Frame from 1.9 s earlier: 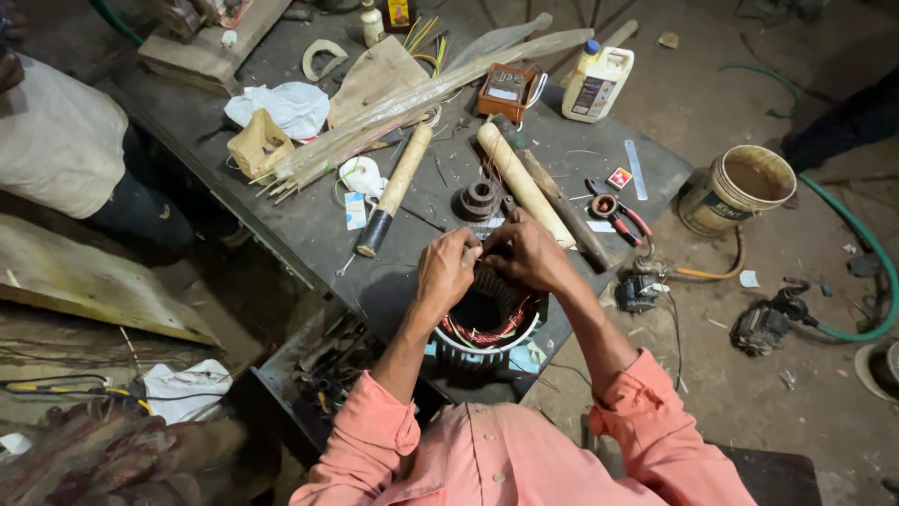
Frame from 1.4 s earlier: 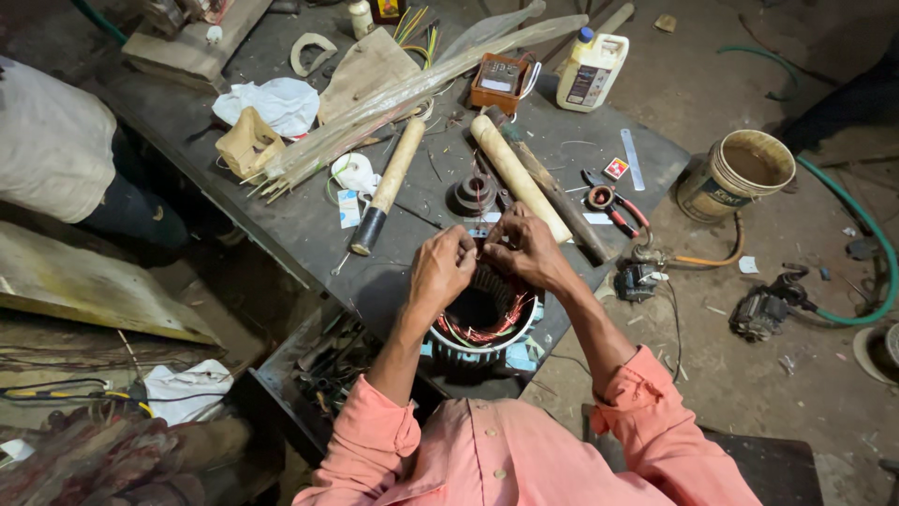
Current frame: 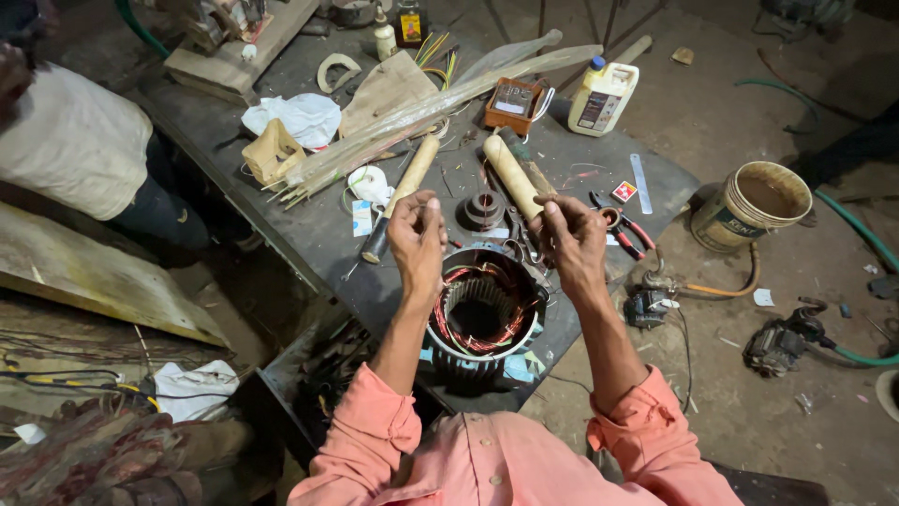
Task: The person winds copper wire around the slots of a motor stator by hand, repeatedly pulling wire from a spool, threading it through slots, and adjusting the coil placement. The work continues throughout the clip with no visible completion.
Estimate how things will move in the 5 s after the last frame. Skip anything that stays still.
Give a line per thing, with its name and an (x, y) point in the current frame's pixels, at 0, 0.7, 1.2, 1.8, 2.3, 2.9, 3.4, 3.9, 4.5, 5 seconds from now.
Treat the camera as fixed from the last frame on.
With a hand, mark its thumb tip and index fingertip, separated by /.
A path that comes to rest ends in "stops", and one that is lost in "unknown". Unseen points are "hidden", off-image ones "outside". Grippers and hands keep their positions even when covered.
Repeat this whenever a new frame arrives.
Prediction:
thin copper wire: (492, 201) (531, 229) (555, 219) (563, 217) (566, 211) (543, 206) (533, 217) (530, 238) (560, 261) (569, 204)
left hand: (436, 201)/(436, 200) (518, 254)/(517, 232) (545, 227)/(544, 216) (539, 237)/(538, 235) (532, 199)/(531, 205) (532, 218)/(530, 207) (526, 218)/(529, 209) (526, 234)/(522, 231) (540, 265)/(532, 261) (524, 209)/(522, 210)
right hand: (548, 205)/(536, 202) (543, 210)/(534, 204) (560, 207)/(556, 209) (581, 194)/(597, 200) (595, 194)/(596, 180) (546, 202)/(557, 194) (539, 239)/(533, 224) (528, 253)/(522, 257) (578, 251)/(575, 252) (617, 200)/(617, 205)

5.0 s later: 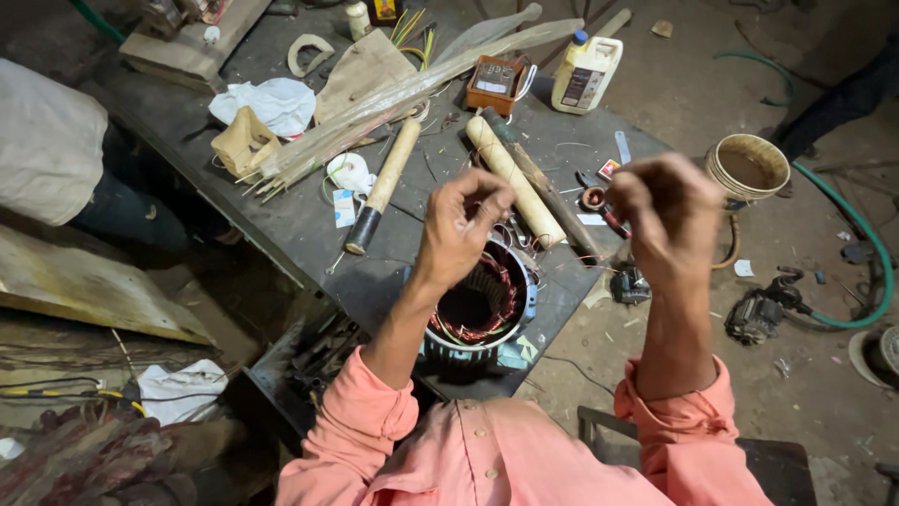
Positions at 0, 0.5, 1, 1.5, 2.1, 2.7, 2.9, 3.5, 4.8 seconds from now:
thin copper wire: (559, 188) (526, 180) (471, 186) (491, 185) (497, 205) (465, 204) (473, 228) (500, 234) (532, 203)
left hand: (513, 195)/(511, 196) (526, 170)/(530, 145) (419, 247)/(411, 222) (467, 196)/(472, 190) (448, 166)/(458, 163) (458, 223)/(464, 215) (467, 226)/(466, 223) (475, 250)/(472, 248) (489, 208)/(499, 224)
right hand: (608, 183)/(608, 188) (483, 239)/(485, 218) (526, 139)/(527, 163) (791, 100)/(761, 132) (547, 237)/(534, 252) (458, 185)/(467, 187) (482, 234)/(489, 231) (510, 218)/(521, 219) (582, 167)/(577, 189)

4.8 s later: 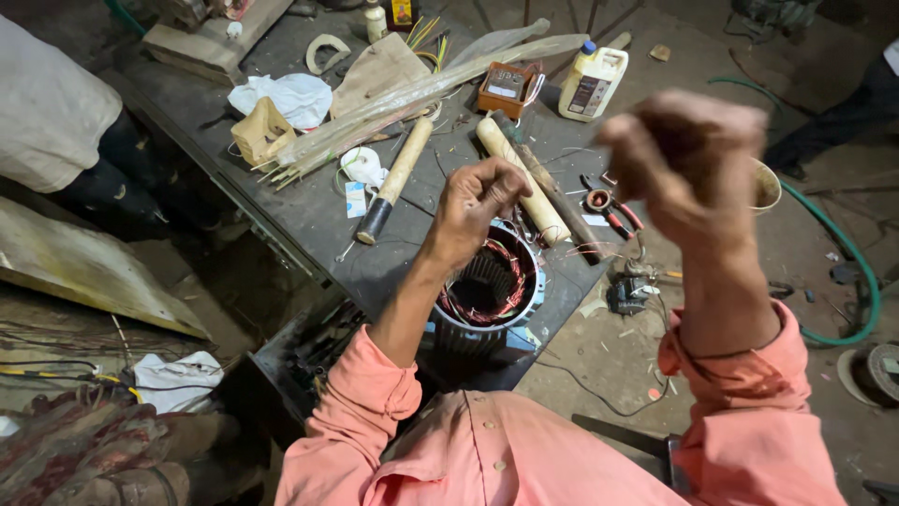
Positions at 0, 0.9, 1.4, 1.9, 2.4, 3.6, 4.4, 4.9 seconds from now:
thin copper wire: (562, 166) (480, 134) (421, 127) (492, 203) (533, 209) (513, 191) (478, 137) (497, 201)
left hand: (518, 174)/(525, 193) (482, 23)/(494, 53) (304, 127)/(315, 120) (463, 230)/(463, 215) (476, 232)/(468, 230) (459, 210)/(456, 213) (342, 41)/(335, 37) (454, 208)/(452, 198)
right hand: (616, 122)/(608, 147) (474, 176)/(467, 179) (482, 91)/(479, 108) (686, 2)/(656, 19) (595, 187)/(585, 191) (561, 162)/(563, 172) (605, 185)/(597, 193) (534, 205)/(534, 197)

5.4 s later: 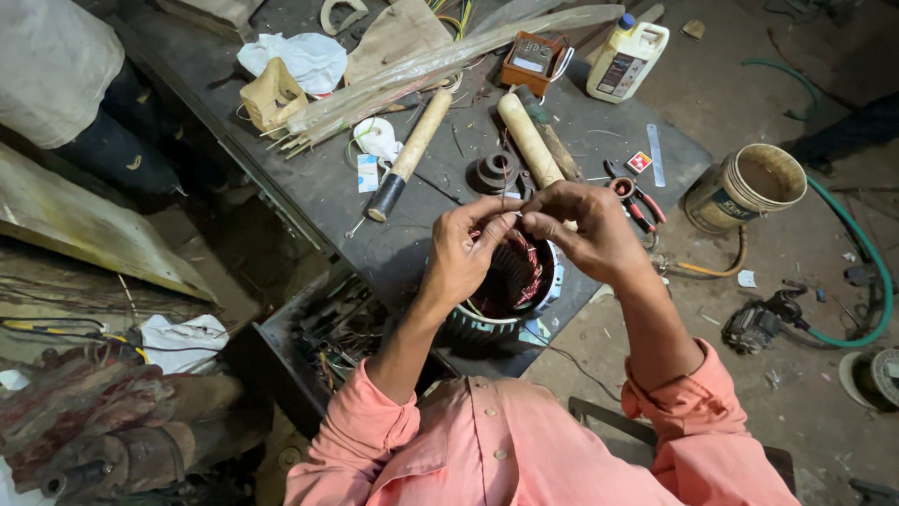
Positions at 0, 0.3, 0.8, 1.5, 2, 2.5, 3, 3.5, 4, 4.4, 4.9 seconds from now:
motor stator with copper windings: (497, 267) (497, 267) (497, 267) (497, 267) (497, 267) (491, 267) (491, 264) (490, 262) (485, 265) (480, 267) (476, 265)
thin copper wire: (517, 211) (511, 203) (555, 186) (599, 252) (548, 320) (492, 311) (499, 312) (534, 319) (574, 321) (609, 341) hidden
left hand: (510, 218)/(517, 208) (505, 228)/(520, 203) (487, 249)/(503, 226) (488, 227)/(488, 191) (486, 319)/(491, 287) (470, 311)/(468, 306) (471, 324)/(457, 302) (464, 326)/(463, 288) (499, 329)/(476, 294) (493, 331)/(472, 298) (476, 325)/(462, 294)
right hand: (528, 223)/(529, 216) (534, 215)/(526, 181) (593, 130)/(593, 147) (663, 222)/(617, 195) (573, 303)/(571, 297) (517, 319)/(504, 303) (537, 320)/(525, 308) (574, 333)/(565, 321) (615, 334)/(617, 324) (675, 358)/(687, 358) (625, 420)/(634, 402)

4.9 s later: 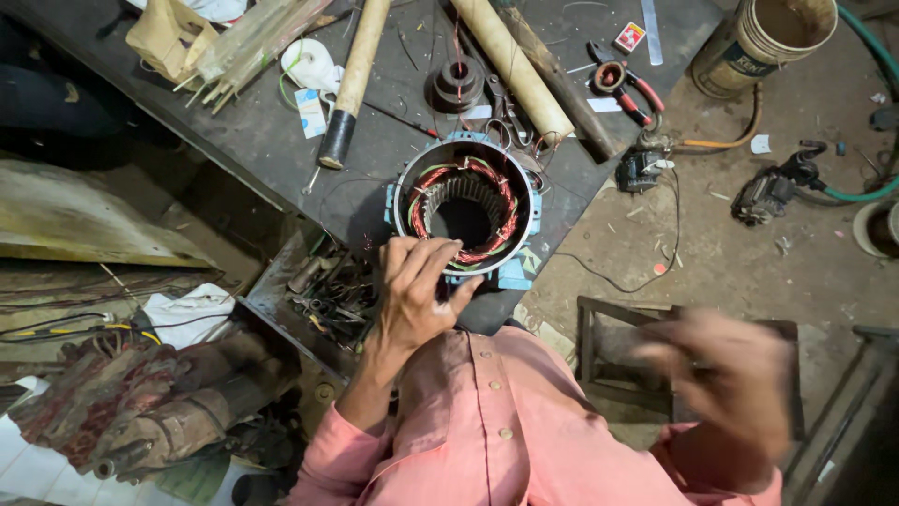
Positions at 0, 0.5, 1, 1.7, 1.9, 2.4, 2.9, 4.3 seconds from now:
motor stator with copper windings: (464, 209) (474, 208) (471, 199) (475, 204) (478, 202) (486, 195) (483, 200) (477, 205)
thin copper wire: hidden hidden hidden hidden hidden hidden (522, 215) (606, 262)
left hand: (475, 277)/(453, 245) (437, 269)/(419, 264) (463, 290)/(449, 280) (470, 253)/(468, 250) (480, 249)/(477, 246) (487, 237)/(482, 236) (488, 236)/(477, 239) (594, 275)/(589, 261)
right hand: (651, 355)/(660, 335) (531, 267)/(528, 256) (561, 212)/(555, 206) (561, 203)/(549, 209) (563, 201)/(551, 206) (573, 196)/(561, 199) (572, 198)/(563, 199) (627, 267)/(623, 260)

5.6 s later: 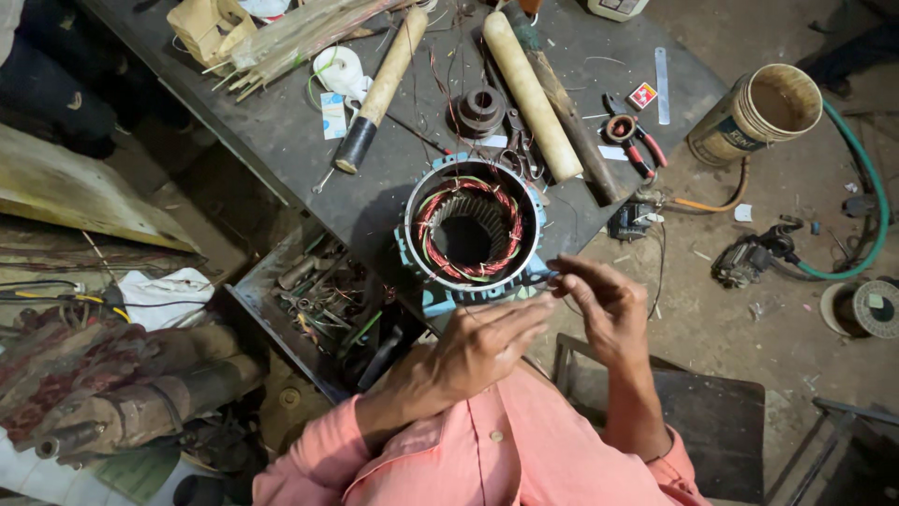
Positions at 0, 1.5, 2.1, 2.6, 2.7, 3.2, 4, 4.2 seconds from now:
thin copper wire: (555, 285) (556, 265) (558, 262) (558, 262) (559, 262) (582, 269) (572, 278) (571, 276)
left hand: (533, 326)/(542, 304) (418, 285)/(436, 257) (405, 245)/(416, 223) (416, 176)/(418, 163) (415, 167)/(419, 155) (377, 195)/(375, 173) (440, 172)/(435, 164) (435, 170)/(424, 168)
right hand: (570, 277)/(561, 260) (501, 256)/(491, 254) (501, 251)/(490, 251) (502, 251)/(490, 249) (501, 251)/(490, 249) (569, 259)/(553, 255) (560, 266)/(544, 258) (556, 265)/(542, 258)

